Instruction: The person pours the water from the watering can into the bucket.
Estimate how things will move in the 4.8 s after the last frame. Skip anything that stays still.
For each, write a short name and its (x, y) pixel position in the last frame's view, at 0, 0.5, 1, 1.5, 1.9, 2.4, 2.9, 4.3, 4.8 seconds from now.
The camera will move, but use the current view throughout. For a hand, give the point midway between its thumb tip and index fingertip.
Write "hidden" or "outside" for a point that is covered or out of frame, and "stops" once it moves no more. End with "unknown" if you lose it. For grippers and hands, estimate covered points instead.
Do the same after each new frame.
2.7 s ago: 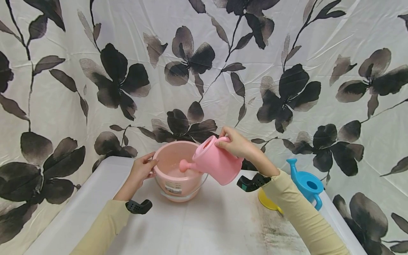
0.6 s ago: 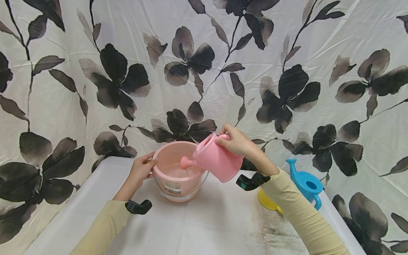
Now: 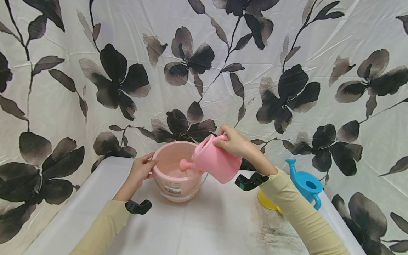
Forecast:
right hand: (212, 140) (210, 140) (209, 139) (208, 139) (209, 138) (209, 139) (208, 139) (214, 140) (222, 147)

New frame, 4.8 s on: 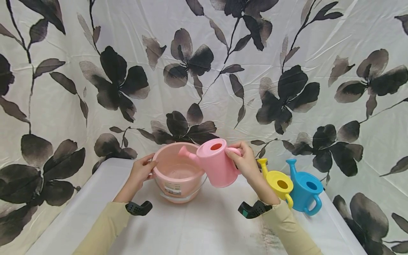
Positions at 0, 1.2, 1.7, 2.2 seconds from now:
pink watering can: (217, 163) (236, 181) (235, 183) (231, 182)
right hand: (222, 148) (246, 177) (241, 179) (235, 184)

